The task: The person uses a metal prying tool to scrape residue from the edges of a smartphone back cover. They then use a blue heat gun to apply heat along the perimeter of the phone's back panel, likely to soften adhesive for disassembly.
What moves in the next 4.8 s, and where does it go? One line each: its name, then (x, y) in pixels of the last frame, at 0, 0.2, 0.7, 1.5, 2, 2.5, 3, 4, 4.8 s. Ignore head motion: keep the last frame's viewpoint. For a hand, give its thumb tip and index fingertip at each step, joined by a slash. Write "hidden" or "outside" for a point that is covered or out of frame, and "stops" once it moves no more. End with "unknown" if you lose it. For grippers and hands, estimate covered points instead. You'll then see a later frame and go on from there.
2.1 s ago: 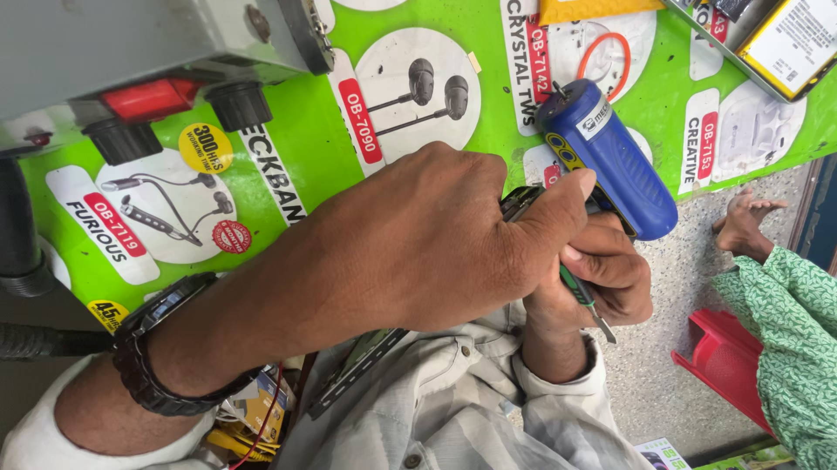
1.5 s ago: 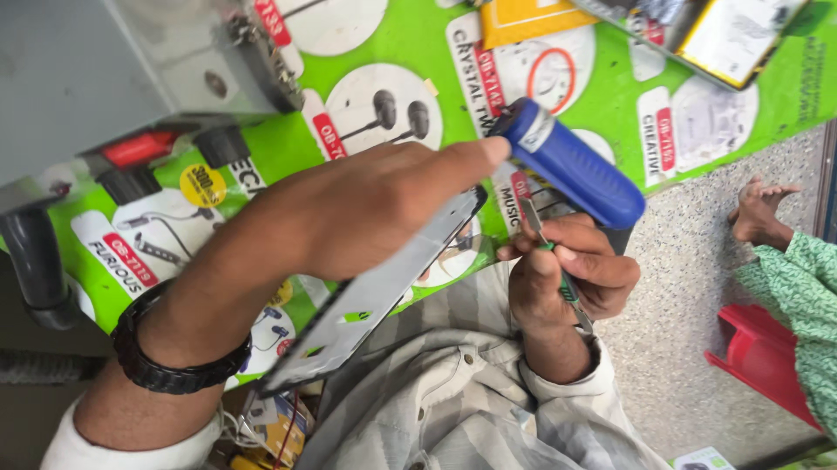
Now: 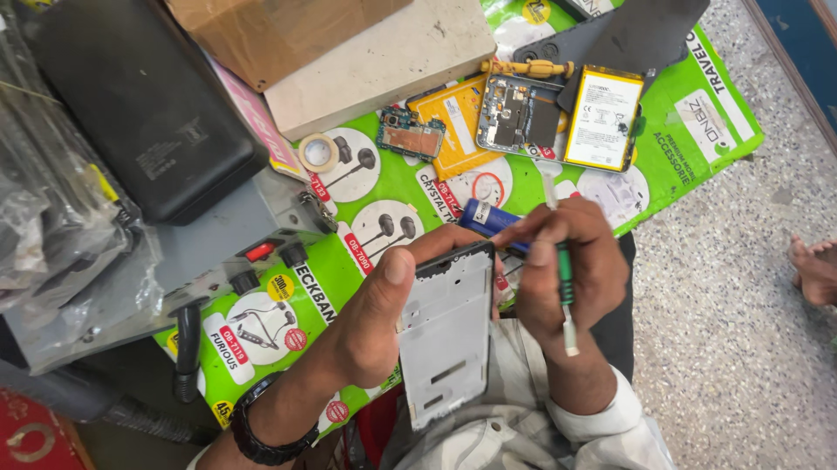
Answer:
silver phone back panel with black rim: (447, 334) (434, 349) (442, 355) (458, 334) (460, 326) stops
green-handled metal prying tool: (564, 268) (587, 266) (614, 291) (554, 338) (553, 332) (540, 332) (546, 335) (535, 352) (544, 344)
left hand: (396, 251)/(503, 257) (369, 237)/(491, 271) (390, 257)/(513, 295) (470, 288)/(506, 257) (476, 288)/(506, 256) (487, 297)/(509, 255) (481, 298)/(508, 265) (501, 293)/(516, 270) (495, 283)/(505, 254)
right hand: (545, 233)/(541, 230) (588, 215)/(562, 219) (594, 244)/(610, 249) (524, 305)/(550, 308) (518, 304)/(546, 309) (509, 310)/(534, 310) (515, 310)/(540, 318) (514, 313)/(545, 322) (523, 306)/(553, 316)

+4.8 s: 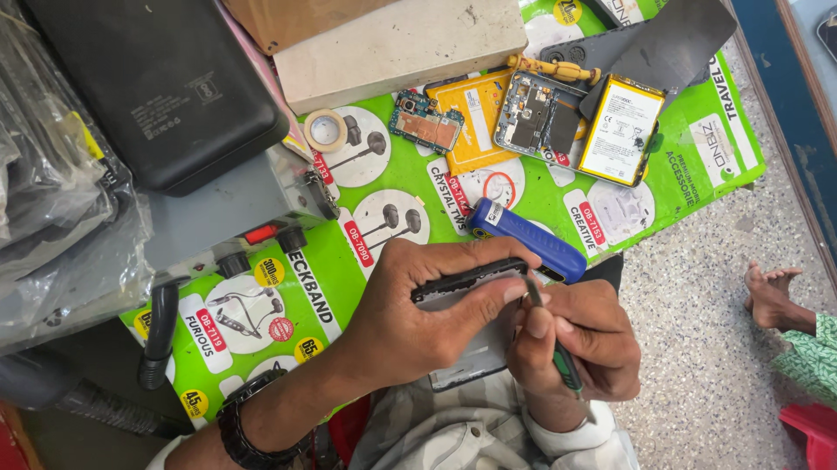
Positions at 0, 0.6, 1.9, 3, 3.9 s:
silver phone back panel with black rim: (471, 330) (471, 332) (455, 365) (460, 361) (460, 351)
green-handled metal prying tool: (560, 352) (548, 348) (582, 333) (581, 333) (577, 321)
left hand: (516, 289)/(526, 258) (505, 291)/(529, 265) (446, 231)/(528, 287) (422, 216)/(523, 270) (474, 276)/(511, 265)
right hand: (537, 312)/(568, 323) (517, 306)/(551, 320) (537, 298)/(566, 302) (532, 286)/(560, 298) (522, 293)/(549, 297)

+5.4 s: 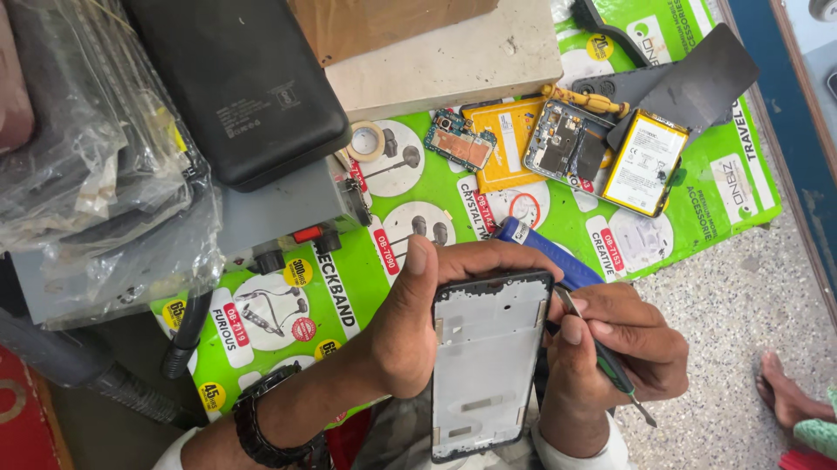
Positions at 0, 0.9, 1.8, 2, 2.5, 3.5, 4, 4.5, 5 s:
silver phone back panel with black rim: (487, 366) (500, 367) (491, 350) (489, 346) (488, 353) (488, 341) stops
green-handled metal prying tool: (605, 358) (580, 360) (566, 371) (557, 372) (563, 373) (554, 369) (546, 361) (592, 380) (568, 373)
left hand: (405, 237)/(550, 280) (521, 318)/(559, 288) (537, 305)/(550, 278) (532, 304)/(545, 277) (527, 313)/(551, 290) (523, 304)/(536, 271) (520, 298)/(537, 263) (501, 297)/(528, 259) (479, 299)/(520, 247)
right hand: (576, 317)/(606, 330) (540, 322)/(572, 340) (537, 315)/(566, 337) (531, 320)/(560, 340) (530, 319)/(560, 342) (534, 307)/(560, 335) (534, 309)/(557, 332) (570, 317)/(588, 340) (540, 313)/(560, 333)

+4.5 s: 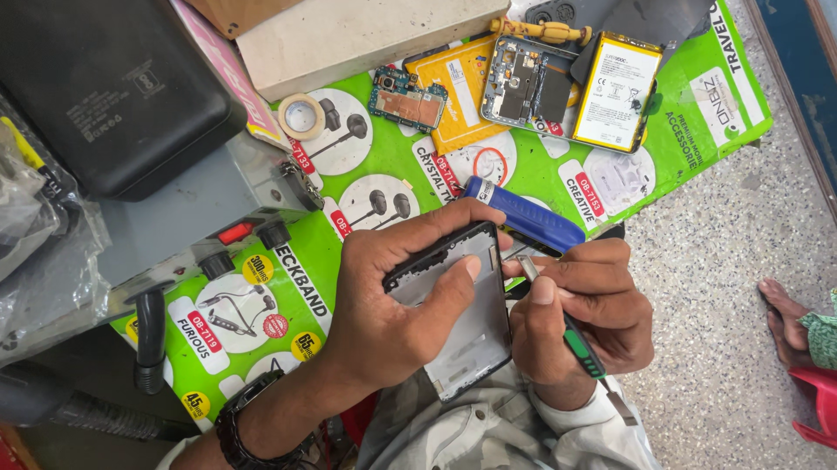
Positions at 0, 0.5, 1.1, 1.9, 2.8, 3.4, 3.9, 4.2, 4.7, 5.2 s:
silver phone back panel with black rim: (455, 313) (451, 311) (452, 309) (452, 307) (455, 327) (451, 359) (456, 355) (459, 350) (458, 354) (447, 376)
green-handled metal prying tool: (577, 342) (552, 338) (538, 322) (607, 280) (606, 309) (577, 314) (553, 301) (557, 297) (553, 302) (554, 309)
left hand: (468, 267)/(493, 222) (440, 273)/(481, 209) (441, 281)/(480, 202) (415, 269)/(465, 190) (423, 290)/(483, 219) (363, 208)/(525, 252) (382, 225)/(520, 245) (390, 228)/(517, 237) (404, 221)/(523, 256) (389, 201)/(529, 260)
right hand: (549, 277)/(571, 300) (517, 277)/(540, 296) (507, 259)/(529, 282) (602, 249)/(604, 240) (608, 293)/(579, 267) (524, 291)/(548, 281) (494, 285)/(516, 273) (495, 280)/(519, 269) (487, 279)/(512, 273) (488, 284)/(508, 275)

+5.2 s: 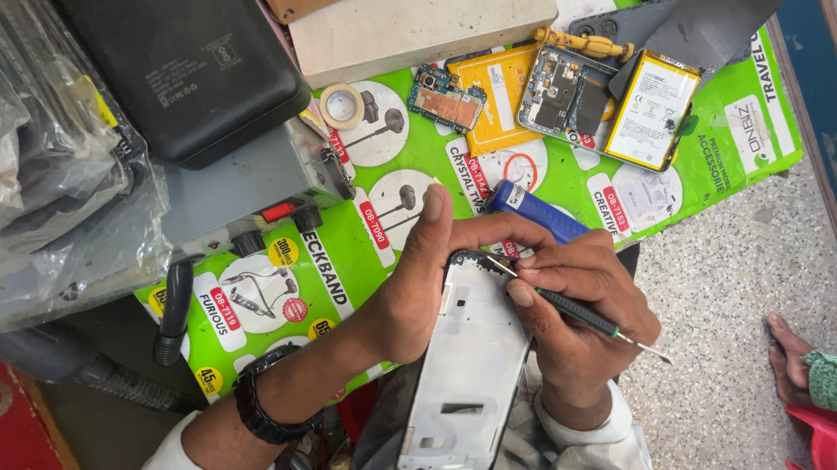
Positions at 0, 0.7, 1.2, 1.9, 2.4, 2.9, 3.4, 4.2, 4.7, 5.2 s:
silver phone back panel with black rim: (468, 366) (431, 378) (433, 387) stops
green-handled metal prying tool: (575, 311) (597, 304) (573, 315) (559, 322) (561, 330) (563, 320) (564, 322) (562, 330) stops
left hand: (428, 187)/(555, 260) (428, 171)/(537, 273) (460, 184)/(541, 289) (464, 183)/(540, 293) (470, 183)/(538, 299) (470, 183)/(536, 290) (476, 184)/(540, 270) (477, 177)/(523, 211) (476, 189)/(509, 206) (473, 183)/(515, 233)
right hand: (510, 281)/(531, 274) (537, 287)/(556, 276) (506, 294)/(525, 293) (496, 312)/(516, 309) (495, 301)/(514, 297) (499, 289)/(518, 281) (503, 285)/(524, 286) (497, 294)/(523, 295) (495, 297)/(515, 295) (500, 284)/(523, 289)

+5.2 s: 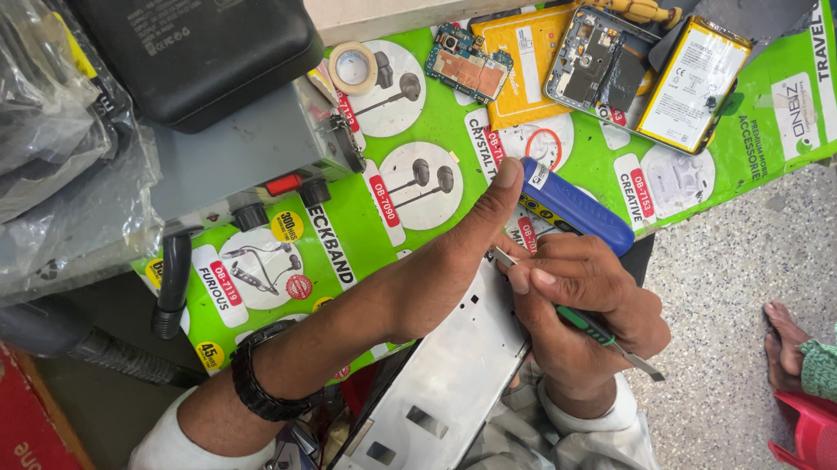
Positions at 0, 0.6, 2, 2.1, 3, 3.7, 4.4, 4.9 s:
silver phone back panel with black rim: (442, 376) (468, 247) (558, 111) (580, 120) (601, 132) (450, 149) (504, 156) (470, 183)
green-handled metal prying tool: (579, 320) (621, 256) (650, 286) (667, 282) (687, 273) (553, 345) (527, 335) (513, 344)
left hand: (504, 158)/(537, 217) (331, 132)/(472, 138) (483, 169)/(479, 166) (478, 177)/(478, 173) (487, 192)/(466, 209) (400, 138)/(521, 142) (444, 261)/(513, 122) (421, 327)/(507, 137)
right hand: (519, 270)/(544, 277) (574, 271)/(598, 226) (579, 236)/(638, 255) (591, 228)/(658, 248) (612, 234)/(679, 251) (478, 283)/(530, 323) (455, 313)/(505, 328) (451, 309)/(504, 339)

